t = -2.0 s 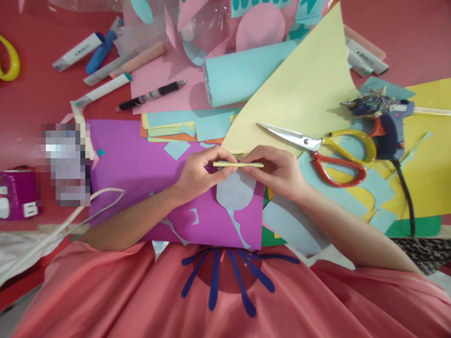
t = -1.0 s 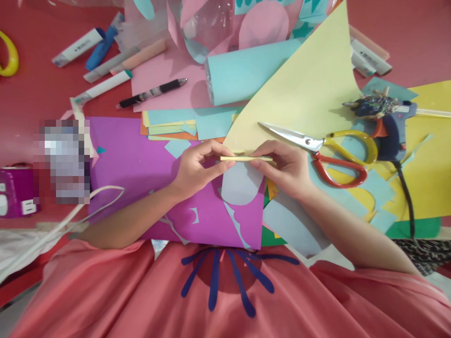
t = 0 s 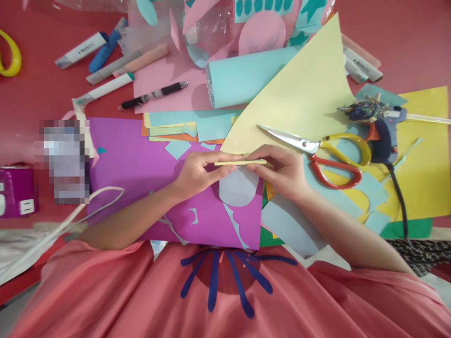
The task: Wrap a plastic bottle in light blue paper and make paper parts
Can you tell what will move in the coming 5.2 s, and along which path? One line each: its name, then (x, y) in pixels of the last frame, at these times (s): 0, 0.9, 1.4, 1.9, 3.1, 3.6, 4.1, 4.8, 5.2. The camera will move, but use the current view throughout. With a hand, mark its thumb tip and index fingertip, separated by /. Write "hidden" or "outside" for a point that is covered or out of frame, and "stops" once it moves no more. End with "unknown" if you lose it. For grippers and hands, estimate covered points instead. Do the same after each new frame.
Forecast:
light blue rounded paper piece with yellow strip edge: (238, 185) (237, 183) (237, 179) (236, 182) (238, 185) (232, 175) (204, 138) (201, 182) (201, 182)
left hand: (240, 170)/(243, 162) (238, 166)/(240, 159) (237, 160)/(235, 153) (236, 164)/(238, 158) (235, 169)/(244, 161) (226, 154)/(228, 153) (184, 103)/(181, 109) (211, 143)/(212, 132) (211, 143)/(212, 134)
right hand: (245, 167)/(242, 163) (248, 168)/(237, 164) (277, 153)/(252, 134) (289, 136)/(282, 172) (246, 165)/(244, 165) (249, 158)/(250, 157) (268, 140)/(267, 152) (247, 157)/(242, 163) (248, 159)/(238, 159)

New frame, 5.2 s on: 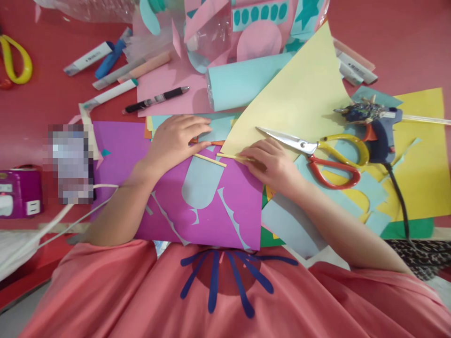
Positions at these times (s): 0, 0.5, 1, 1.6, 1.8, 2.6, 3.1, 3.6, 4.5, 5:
plain light blue rounded paper piece: hidden hidden hidden hidden hidden (231, 187) (236, 164) (232, 169) stops
dark blue hot glue gun: (378, 122) (378, 122) (378, 122) (378, 122) (378, 122) (378, 122) (378, 122) (378, 120) (291, 164) (286, 163)
left hand: (212, 145)/(213, 136) (211, 144)/(215, 134) (210, 145)/(212, 133) (206, 141)/(205, 143) (205, 142)/(204, 148) (220, 151)/(208, 164) (235, 159)/(233, 158) (236, 161)/(237, 156) unknown
right hand: (247, 159)/(238, 160) (246, 159)/(239, 161) (246, 159)/(243, 164) (245, 158)/(242, 163) (242, 168)/(236, 166) (242, 183)/(263, 183) (323, 137)/(317, 153) (362, 144)/(376, 142) (275, 180)/(275, 186) (262, 173)/(271, 183)

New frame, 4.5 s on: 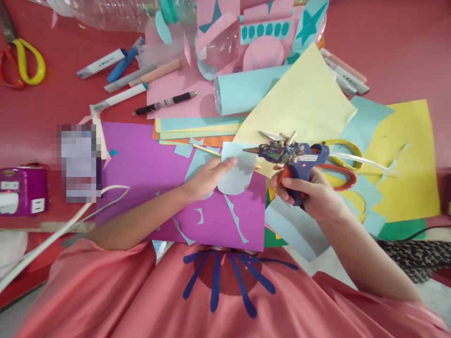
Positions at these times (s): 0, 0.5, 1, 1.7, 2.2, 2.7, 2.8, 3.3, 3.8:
dark blue hot glue gun: (297, 162) (293, 162) (288, 161) (291, 160) (297, 162) (306, 164) (309, 165) (314, 167) (341, 158)
right hand: (279, 180)/(279, 185) (266, 173)/(274, 183) (262, 172)/(273, 185) (264, 172)/(280, 187) (272, 174)/(283, 187) (281, 176)/(292, 189) (282, 177)/(293, 189) (288, 178)/(296, 191) (313, 169)/(310, 170)

